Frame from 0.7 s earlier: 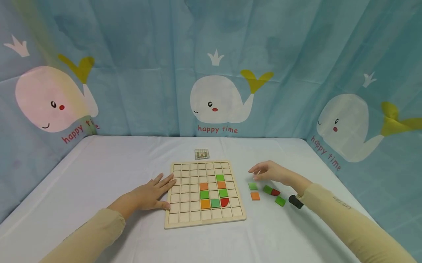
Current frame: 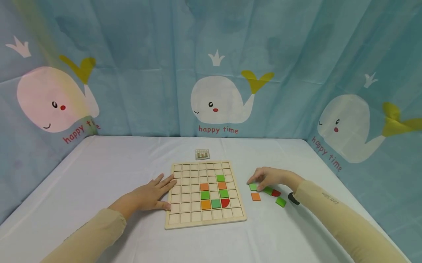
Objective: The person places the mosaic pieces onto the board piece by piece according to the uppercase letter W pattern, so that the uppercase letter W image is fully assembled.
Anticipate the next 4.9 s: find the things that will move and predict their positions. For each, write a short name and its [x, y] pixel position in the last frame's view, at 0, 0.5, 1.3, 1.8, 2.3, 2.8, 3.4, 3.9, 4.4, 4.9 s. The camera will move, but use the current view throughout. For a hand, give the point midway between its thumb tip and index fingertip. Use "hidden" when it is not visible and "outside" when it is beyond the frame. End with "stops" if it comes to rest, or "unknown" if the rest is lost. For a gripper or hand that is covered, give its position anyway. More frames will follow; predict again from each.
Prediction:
light green square tile: [254, 187] [255, 185] [252, 182] [247, 180] [243, 180] [235, 181] [222, 186] [210, 192] [200, 198] [196, 205]
right hand: [249, 189] [251, 189] [248, 182] [242, 180] [238, 180] [230, 181] [216, 186] [204, 192] [196, 198] [190, 204]

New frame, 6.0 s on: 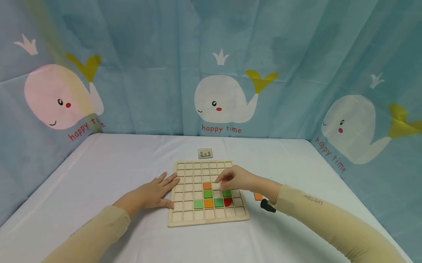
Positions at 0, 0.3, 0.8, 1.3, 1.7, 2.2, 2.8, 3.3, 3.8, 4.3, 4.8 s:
orange square tile: [258, 197] [258, 197] [258, 197] [258, 197] [258, 197] [258, 197] [258, 197] [258, 197] [258, 197] [258, 193] [252, 179]
right hand: [214, 187] [232, 179] [253, 177] [264, 181] [264, 186] [262, 190] [262, 194] [259, 196] [255, 199] [256, 197] [250, 183]

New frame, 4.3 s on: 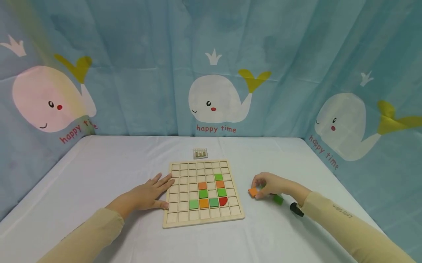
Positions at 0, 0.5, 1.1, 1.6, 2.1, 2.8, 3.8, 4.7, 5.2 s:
orange square tile: [253, 192] [247, 178] [232, 179] [217, 177] [210, 177] [198, 182] [184, 186] stops
right hand: [251, 196] [245, 182] [227, 179] [213, 177] [205, 177] [194, 181] [179, 186] [192, 177] [211, 171]

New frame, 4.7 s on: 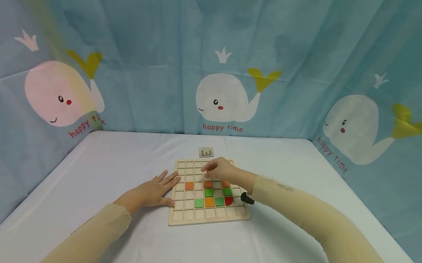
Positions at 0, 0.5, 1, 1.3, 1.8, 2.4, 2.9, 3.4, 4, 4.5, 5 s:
red quarter-circle tile: [280, 193] [280, 193] [280, 193] [280, 193] [280, 193] [280, 193] [280, 193] [279, 191] [280, 190] [277, 179] [264, 182]
right hand: [198, 175] [217, 170] [233, 170] [242, 170] [258, 175] [270, 188] [275, 194] [276, 194] [277, 192] [270, 179] [258, 181]

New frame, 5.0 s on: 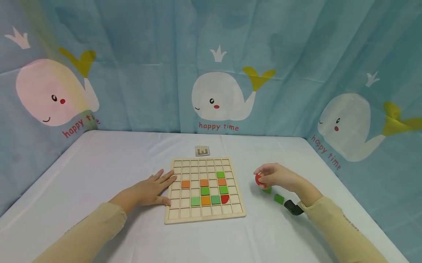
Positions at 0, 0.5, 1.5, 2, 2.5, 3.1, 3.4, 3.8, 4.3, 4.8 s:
red quarter-circle tile: [259, 180] [247, 178] [226, 184] [218, 186] [209, 190] [199, 192] [193, 193] [188, 198] [187, 201] [186, 202]
right hand: [254, 179] [242, 177] [221, 183] [212, 187] [202, 190] [191, 193] [186, 194] [180, 198] stops

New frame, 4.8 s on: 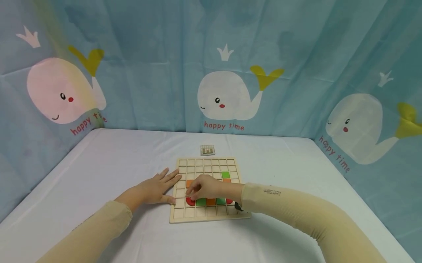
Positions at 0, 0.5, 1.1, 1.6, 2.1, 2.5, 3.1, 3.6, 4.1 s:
bright green square tile: hidden hidden [273, 190] [273, 190] [273, 190] [273, 190] [273, 189] [273, 184] [264, 177]
right hand: [184, 199] [208, 187] [244, 173] [262, 177] [270, 189] [270, 192] [270, 192] [270, 187] [262, 178]

